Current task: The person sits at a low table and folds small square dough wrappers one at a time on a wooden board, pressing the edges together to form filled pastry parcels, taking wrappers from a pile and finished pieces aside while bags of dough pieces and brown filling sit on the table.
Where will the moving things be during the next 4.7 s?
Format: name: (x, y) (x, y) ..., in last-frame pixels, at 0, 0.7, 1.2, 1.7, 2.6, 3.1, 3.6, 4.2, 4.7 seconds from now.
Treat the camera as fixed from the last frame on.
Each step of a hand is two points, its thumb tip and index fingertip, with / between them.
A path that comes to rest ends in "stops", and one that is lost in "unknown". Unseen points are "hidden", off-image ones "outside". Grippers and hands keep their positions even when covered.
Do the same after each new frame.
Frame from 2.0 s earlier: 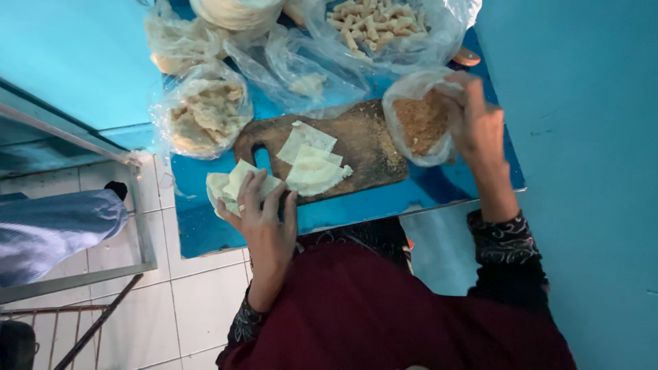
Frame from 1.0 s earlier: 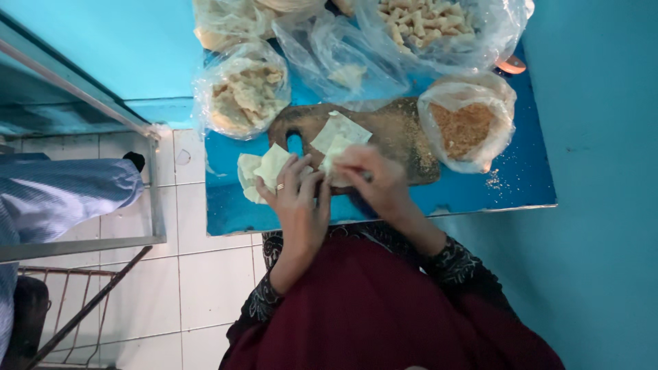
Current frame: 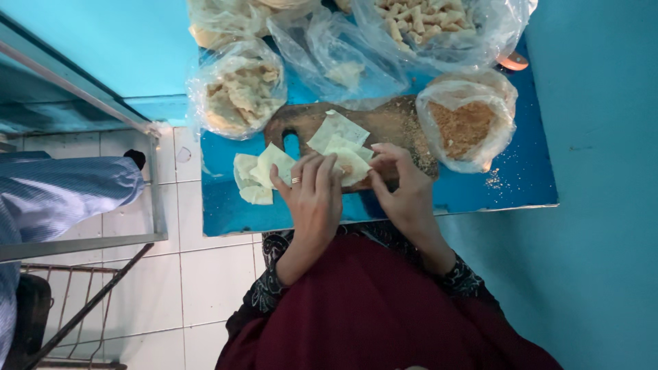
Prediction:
pale dough wrapper: (349, 168) (340, 167) (341, 164) (342, 166) (340, 166) (341, 166) (335, 156) (344, 159) (339, 165)
left hand: (336, 173)/(332, 156) (326, 180)/(330, 174) (330, 168)/(323, 165) (332, 164)/(326, 160) (336, 169)/(333, 161) (331, 158)/(329, 156) (309, 151)/(285, 127) (327, 172)/(322, 159) (331, 178)/(321, 172)
right hand: (371, 171)/(379, 146) (354, 188)/(347, 171) (346, 167)/(349, 153) (349, 161)/(348, 153) (341, 161)/(345, 152) (344, 157)/(347, 149) (334, 132)/(343, 122) (369, 162)/(370, 149) (354, 183)/(356, 165)

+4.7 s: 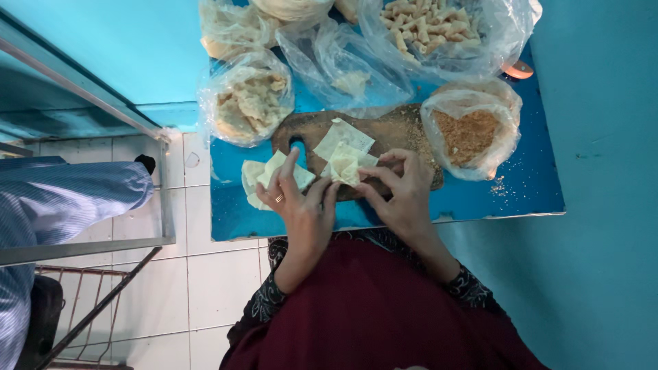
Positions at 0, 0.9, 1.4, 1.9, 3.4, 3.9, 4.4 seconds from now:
pale dough wrapper: (344, 172) (344, 171) (343, 168) (343, 168) (338, 158) (355, 139) (343, 173)
left hand: (337, 184)/(327, 178) (338, 177)/(333, 175) (339, 176)/(332, 171) (337, 171)/(333, 169) (314, 158)/(315, 145) (325, 159)/(321, 148) (331, 177)/(331, 166)
right hand: (359, 189)/(362, 171) (351, 173)/(360, 166) (349, 177)/(354, 170) (346, 172)/(350, 157) (340, 138)/(347, 130) (362, 147)/(364, 137) (349, 177)/(355, 168)

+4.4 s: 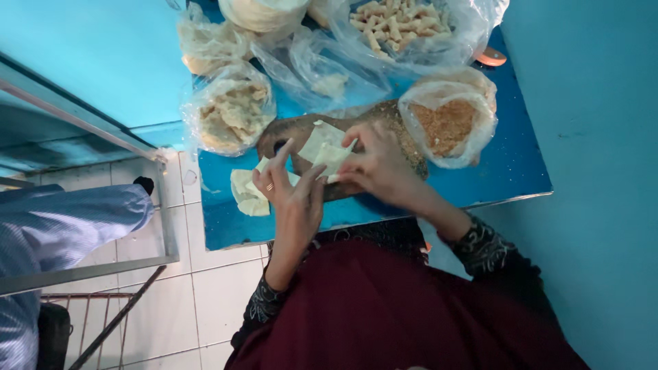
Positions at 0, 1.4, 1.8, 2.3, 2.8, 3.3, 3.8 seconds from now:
pale dough wrapper: (334, 175) (421, 46) hidden hidden hidden hidden hidden
left hand: (323, 180)/(321, 168) (310, 177)/(303, 174) (314, 174)/(310, 173) (315, 173)/(307, 162) (321, 171)/(312, 159) (330, 169)/(328, 150) (333, 168)/(328, 159)
right hand: (341, 179)/(346, 169) (418, 59)/(435, 46) (433, 136)/(423, 112) (429, 124)/(440, 119) (343, 170)/(338, 159) (358, 164)/(359, 144) (350, 168)/(350, 160)

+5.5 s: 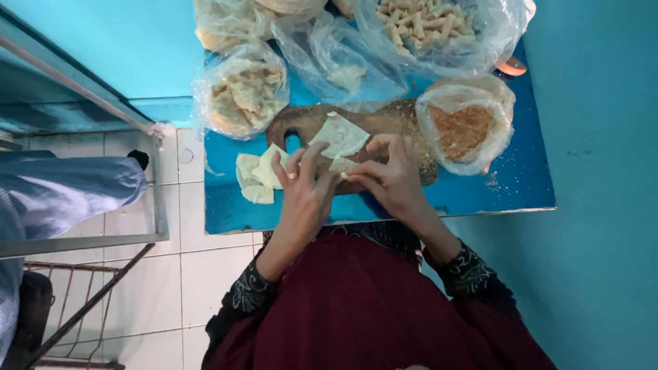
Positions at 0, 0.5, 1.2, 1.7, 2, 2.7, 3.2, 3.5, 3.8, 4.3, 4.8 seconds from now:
pale dough wrapper: (342, 168) (343, 173) (339, 171) (339, 171) (340, 169) (333, 160) (353, 166) (348, 164) (437, 42) hidden hidden
thin translucent dough wrapper: (339, 136) (339, 136) (339, 136) (339, 136) (339, 136) (339, 136) (339, 136) (339, 136) (339, 136) (344, 135) (378, 144)
left hand: (337, 182)/(335, 174) (337, 182)/(328, 176) (336, 171)/(327, 166) (338, 177)/(334, 171) (338, 172)/(333, 167) (317, 152)/(313, 142) (352, 175)/(350, 162) (346, 168)/(343, 157) (317, 150)/(305, 128) (318, 147)/(316, 144) (365, 136)/(366, 125)
right hand: (353, 181)/(352, 171) (350, 179)/(353, 170) (343, 171)/(352, 166) (346, 169)/(353, 164) (350, 167)/(355, 160) (344, 177)/(338, 165) (366, 172)/(359, 159) (359, 180)/(355, 158) (440, 63)/(446, 35) (441, 145)/(438, 132) (433, 143)/(445, 132)

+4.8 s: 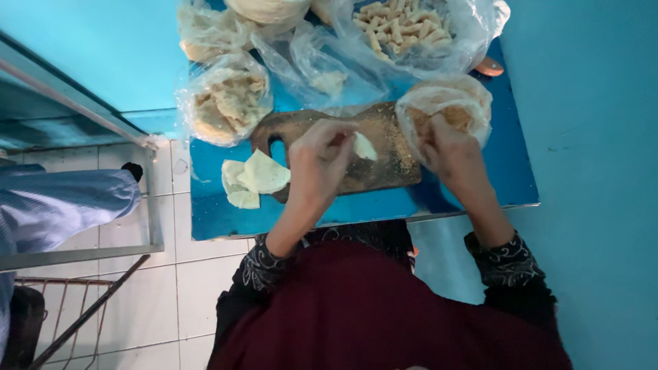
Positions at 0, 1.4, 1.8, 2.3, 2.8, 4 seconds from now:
thin translucent dough wrapper: (357, 145) (337, 169) (337, 169) (333, 166) (331, 167) (336, 172)
left hand: (350, 140)/(351, 129) (334, 181)/(333, 162) (335, 181)/(332, 171) (336, 183)/(330, 175) (328, 194)/(325, 180) (327, 187)/(328, 178)
right hand: (420, 145)/(432, 134) (360, 177)/(362, 153) (361, 176)/(364, 153) (347, 177)/(347, 161) (347, 201)/(346, 181) (345, 187)/(350, 179)

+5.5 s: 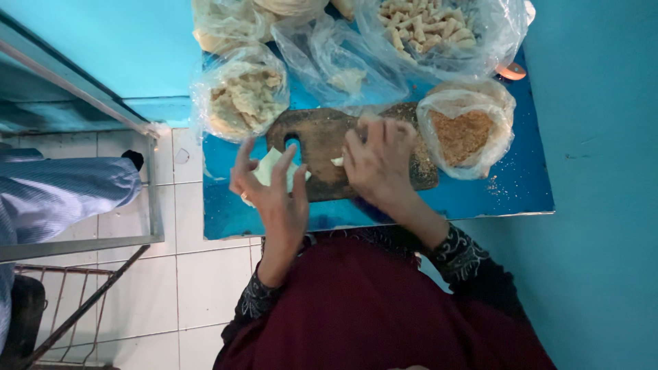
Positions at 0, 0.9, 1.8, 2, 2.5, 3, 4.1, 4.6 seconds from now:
thin translucent dough wrapper: (339, 161) (362, 170) hidden hidden hidden hidden hidden hidden
wedge-shaped dough wrapper: (276, 169) (276, 169) (315, 182) (380, 143) (389, 157) (378, 154) (334, 170) (332, 172)
pale dough wrapper pile: (251, 182) (251, 182) (299, 199) (297, 196) (297, 203) (246, 178) stops
left hand: (302, 168)/(294, 149) (283, 184)/(277, 169) (295, 186)/(279, 161) (275, 185)/(258, 162) (293, 193)/(285, 189) (244, 166)/(222, 145) (327, 180)/(333, 176) (334, 184)/(333, 178)
right hand: (344, 149)/(351, 140) (367, 167)/(358, 153) (320, 178)/(315, 142) (385, 135)/(390, 115) (393, 154)/(395, 144) (382, 152)/(386, 137) (354, 179)/(355, 161) (349, 182)/(353, 165)

